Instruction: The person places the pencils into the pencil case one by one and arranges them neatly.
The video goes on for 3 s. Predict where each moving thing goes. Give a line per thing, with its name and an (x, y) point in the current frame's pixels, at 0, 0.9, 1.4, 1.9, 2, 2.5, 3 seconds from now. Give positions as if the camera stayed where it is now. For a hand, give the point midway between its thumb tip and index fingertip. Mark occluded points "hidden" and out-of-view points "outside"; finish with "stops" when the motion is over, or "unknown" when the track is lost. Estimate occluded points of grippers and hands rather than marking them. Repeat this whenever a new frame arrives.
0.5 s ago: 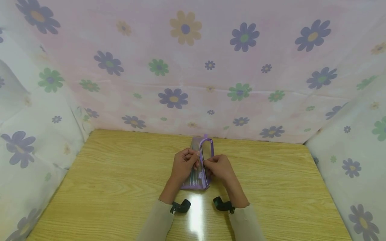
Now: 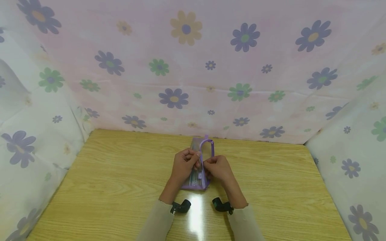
left hand: (196, 155) (197, 156) (202, 159) (205, 163) (206, 164) (207, 167) unknown
right hand: (199, 165) (211, 160) (219, 159) stops

